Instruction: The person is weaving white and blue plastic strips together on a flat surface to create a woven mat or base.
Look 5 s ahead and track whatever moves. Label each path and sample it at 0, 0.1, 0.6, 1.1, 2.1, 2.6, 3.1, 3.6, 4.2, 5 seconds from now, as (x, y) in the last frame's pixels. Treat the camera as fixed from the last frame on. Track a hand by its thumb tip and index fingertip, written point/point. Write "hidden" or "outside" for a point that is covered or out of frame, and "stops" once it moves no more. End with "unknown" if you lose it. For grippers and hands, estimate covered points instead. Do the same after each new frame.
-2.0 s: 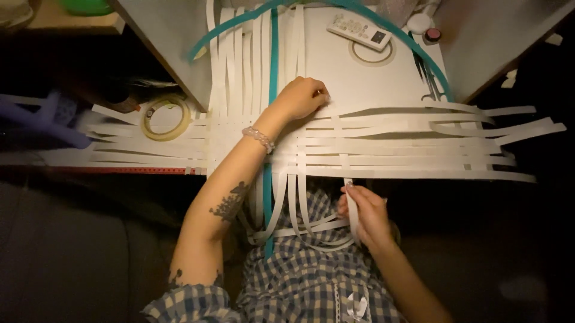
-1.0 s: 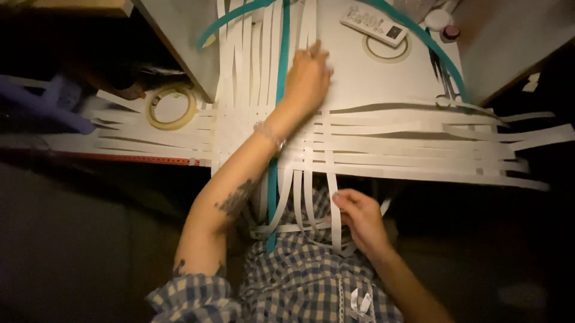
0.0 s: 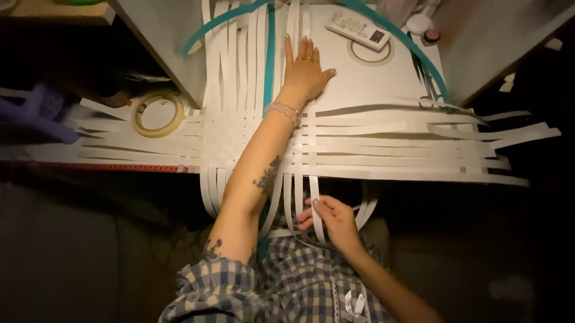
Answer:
single white plastic strip: (313, 154) (312, 154) (309, 157) (309, 157) (300, 155) (295, 155) (293, 157) (297, 160) stops
left hand: (335, 69)/(317, 47) (336, 68)/(323, 40) (296, 214)/(299, 216) (319, 230)/(315, 226) (289, 228)/(288, 241) (288, 206)/(294, 213) (279, 206)/(283, 210) (281, 181)/(282, 165) (288, 181)/(286, 158) (288, 171)/(291, 137)
right hand: (316, 201)/(305, 204) (316, 200)/(306, 204) (302, 198)/(301, 212) (322, 153)/(326, 154) (295, 168)/(297, 110) (285, 169)/(286, 108) (282, 169)/(287, 114) (284, 160)/(290, 114) (310, 176)/(305, 158) (298, 166)/(292, 120)

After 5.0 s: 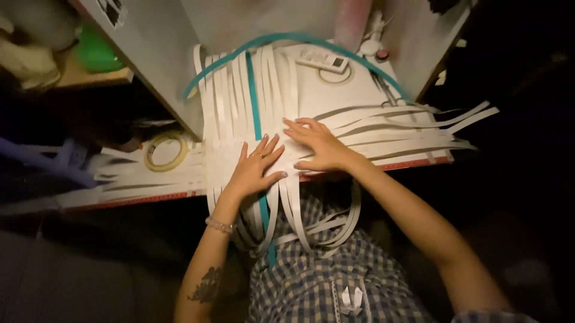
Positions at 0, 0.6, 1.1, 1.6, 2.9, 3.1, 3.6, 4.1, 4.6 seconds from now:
left hand: (287, 176)/(285, 148) (289, 175)/(278, 141) (287, 181)/(279, 133) (287, 176)/(281, 140) (286, 177)/(282, 142) (282, 181)/(280, 140) (282, 182)/(283, 153) stops
right hand: (294, 168)/(282, 131) (282, 152)/(286, 130) (284, 176)/(286, 135) (297, 176)/(296, 141) (288, 180)/(287, 140) (290, 179)/(285, 137) (300, 178)/(286, 140) (302, 173)/(287, 142) (292, 179)/(284, 140)

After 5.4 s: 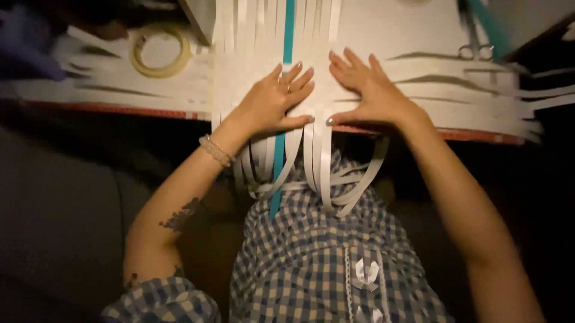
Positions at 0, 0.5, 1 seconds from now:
left hand: (312, 121)/(313, 83) (314, 127)/(315, 81) (337, 131)/(335, 55)
right hand: (327, 124)/(326, 63) (320, 126)/(320, 63) (338, 97)/(337, 48)

